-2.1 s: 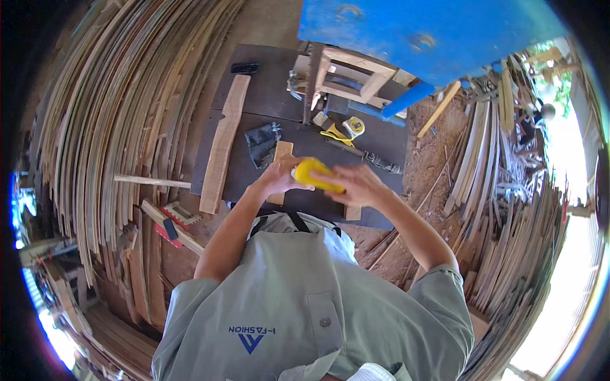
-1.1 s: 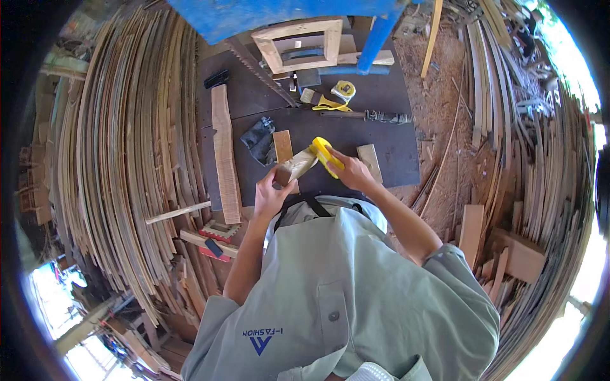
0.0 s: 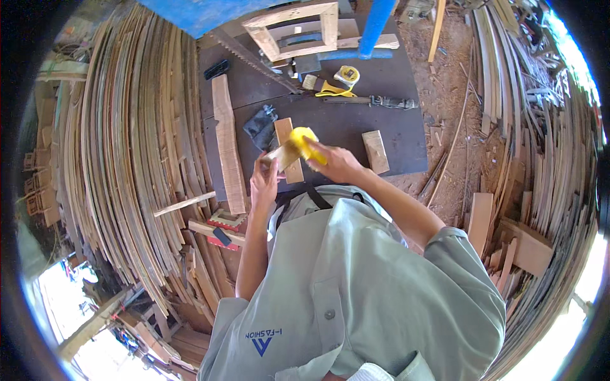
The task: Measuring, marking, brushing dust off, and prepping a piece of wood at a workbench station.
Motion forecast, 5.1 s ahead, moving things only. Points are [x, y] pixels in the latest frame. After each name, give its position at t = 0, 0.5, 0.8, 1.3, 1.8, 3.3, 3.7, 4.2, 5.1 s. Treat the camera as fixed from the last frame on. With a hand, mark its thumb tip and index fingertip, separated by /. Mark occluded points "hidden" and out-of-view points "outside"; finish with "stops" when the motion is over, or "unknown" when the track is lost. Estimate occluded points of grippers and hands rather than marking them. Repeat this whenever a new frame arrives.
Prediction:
yellow scrub brush: [307, 145] [309, 145] [306, 144] [316, 155] [325, 146] [379, 75] stops
pale rough wood block: [282, 156] [285, 155] [288, 157] [298, 162] [306, 154] [302, 164] [244, 140] [225, 147] [226, 145]
long blade tool with black wrapped handle: [372, 101] [372, 101] [372, 101] [372, 101] [372, 101] [372, 101] [372, 98] [338, 112] [242, 135]
left hand: [277, 162]/[269, 156] [273, 159]/[271, 159] [286, 166]/[277, 160] [298, 174]/[288, 155] [298, 163]/[289, 144] [300, 174]/[279, 157] [219, 155]/[218, 154] [221, 167]/[218, 171] [237, 162]/[226, 160]
right hand: [310, 163]/[306, 136] [315, 162]/[311, 139] [316, 159]/[310, 138] [324, 168]/[317, 144] [328, 151]/[325, 136] [392, 91]/[401, 75] [398, 108]/[402, 97] [368, 129]/[372, 118] [258, 133]/[256, 123]

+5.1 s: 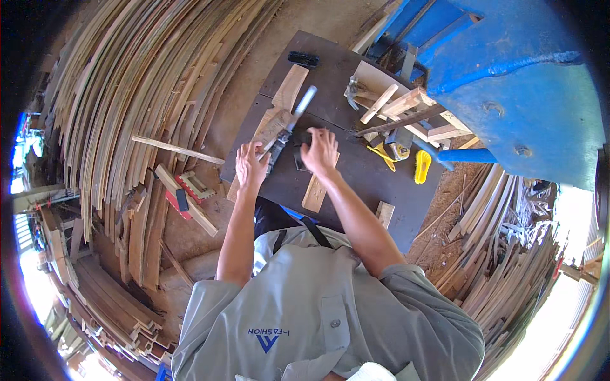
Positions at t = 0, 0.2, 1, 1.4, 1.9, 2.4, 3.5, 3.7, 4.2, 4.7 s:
dark sandpaper sheet: [301, 152] [311, 151] [302, 170] [310, 178] [314, 168] [227, 158] [234, 175] [233, 172] stops
flat orange-brown wood piece: [316, 187] [316, 187] [316, 187] [316, 187] [322, 175] [238, 164] [241, 177] [242, 174] stops
yellow-handled paintbrush: [378, 147] [378, 147] [378, 147] [378, 147] [396, 186] [403, 208] [335, 122] [316, 186] [354, 214] [298, 210]
short tan wood block: [383, 215] [383, 215] [383, 215] [383, 215] [383, 215] [383, 217] [325, 95] stops
left hand: [268, 154]/[261, 145] [271, 152]/[265, 146] [295, 164]/[295, 157] [320, 180]/[306, 172] [322, 178]/[307, 160] [242, 164]/[224, 146] [252, 177]/[229, 170] [252, 175]/[230, 166] [249, 173]/[228, 166] [249, 171]/[228, 164]
right hand: [306, 144]/[311, 135] [321, 148]/[326, 135] [350, 165]/[356, 155] [385, 166]/[394, 160] [395, 207]/[387, 207] [377, 224]/[388, 221] [326, 138]/[332, 138] [323, 186]/[322, 189] [362, 225]/[364, 219] [308, 217]/[309, 210]

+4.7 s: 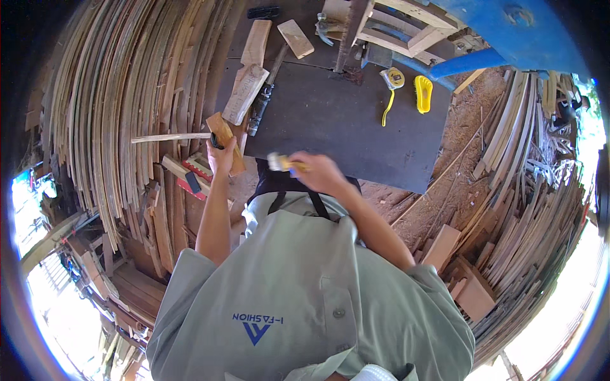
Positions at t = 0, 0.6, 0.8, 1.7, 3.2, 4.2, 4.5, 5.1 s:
yellow-handled paintbrush: [285, 164] [388, 162] [278, 149] [284, 133] [449, 188] [444, 176] [355, 81] [456, 173]
right hand: [298, 169]/[298, 161] [392, 174]/[393, 168] [287, 156]/[283, 147] [296, 143]/[293, 136] [445, 183]/[445, 181] [438, 179]/[440, 175] [357, 94]/[358, 88] [447, 174]/[447, 173]

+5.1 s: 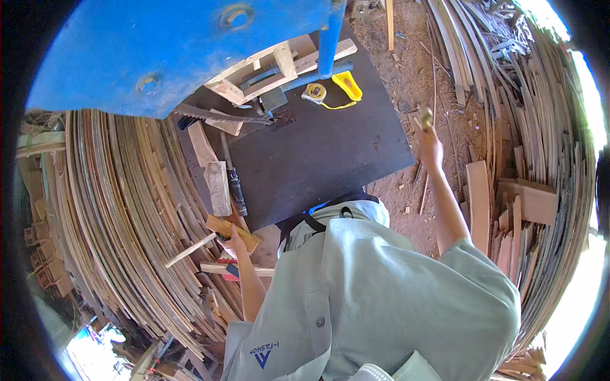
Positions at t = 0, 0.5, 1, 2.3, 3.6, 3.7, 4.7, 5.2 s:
yellow scrub brush: [347, 86] [334, 64] hidden [329, 36] stops
yellow-handled paintbrush: [426, 122] [356, 54] hidden [316, 113] [375, 114] [421, 107] [360, 82] [297, 97]
right hand: [419, 130]/[420, 128] [341, 79]/[348, 67] [308, 72]/[312, 56] [322, 120]/[321, 117] [383, 118]/[379, 113] [409, 106]/[410, 102] [367, 91]/[368, 88] [301, 95]/[298, 97]

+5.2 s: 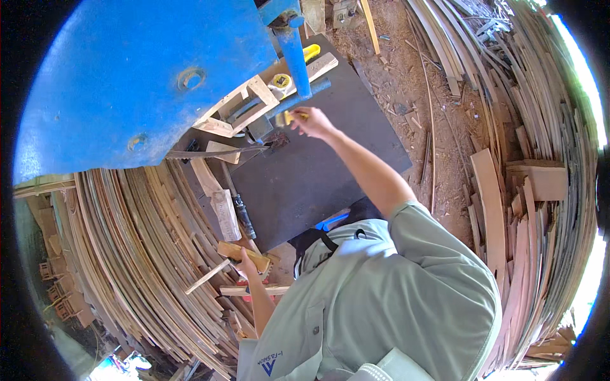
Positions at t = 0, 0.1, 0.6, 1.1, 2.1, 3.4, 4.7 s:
yellow-handled paintbrush: [289, 117] [279, 124] [392, 75] [391, 79] [388, 127] [415, 137] [295, 210]
right hand: [292, 115]/[290, 117] [278, 121]/[278, 123] [396, 75]/[391, 75] [394, 79]/[391, 79] [394, 130]/[393, 130] [411, 138]/[413, 135] [301, 207]/[302, 204]

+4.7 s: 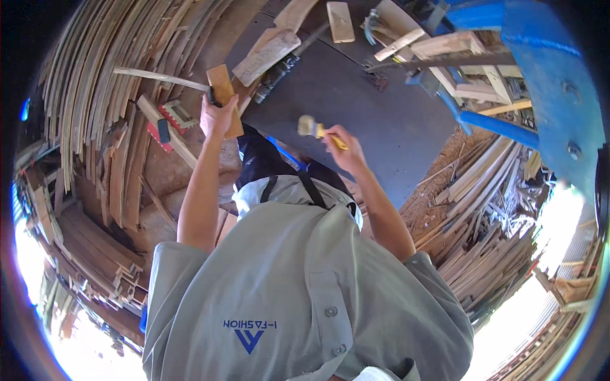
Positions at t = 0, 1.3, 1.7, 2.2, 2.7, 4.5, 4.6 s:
dark sandpaper sheet: [213, 97] [212, 95] [214, 95] [202, 105] [323, 123] [329, 74] [327, 74]
flat orange-brown wood piece: [225, 99] [222, 98] [225, 97] [217, 105] [335, 127] stops
yellow-handled paintbrush: [317, 130] [422, 128] [365, 79] [405, 139] [409, 123] [403, 122] [403, 122]
left hand: [236, 97]/[204, 94] [234, 95]/[204, 90] [237, 95]/[212, 91] [221, 101]/[206, 94] [319, 143]/[329, 117] [318, 77]/[326, 62] [318, 78]/[328, 61]
right hand: [326, 136]/[327, 134] [427, 130]/[427, 131] [363, 84]/[363, 88] [412, 145]/[408, 142] [411, 138]/[406, 133] [432, 108]/[445, 105] [430, 100]/[444, 95]

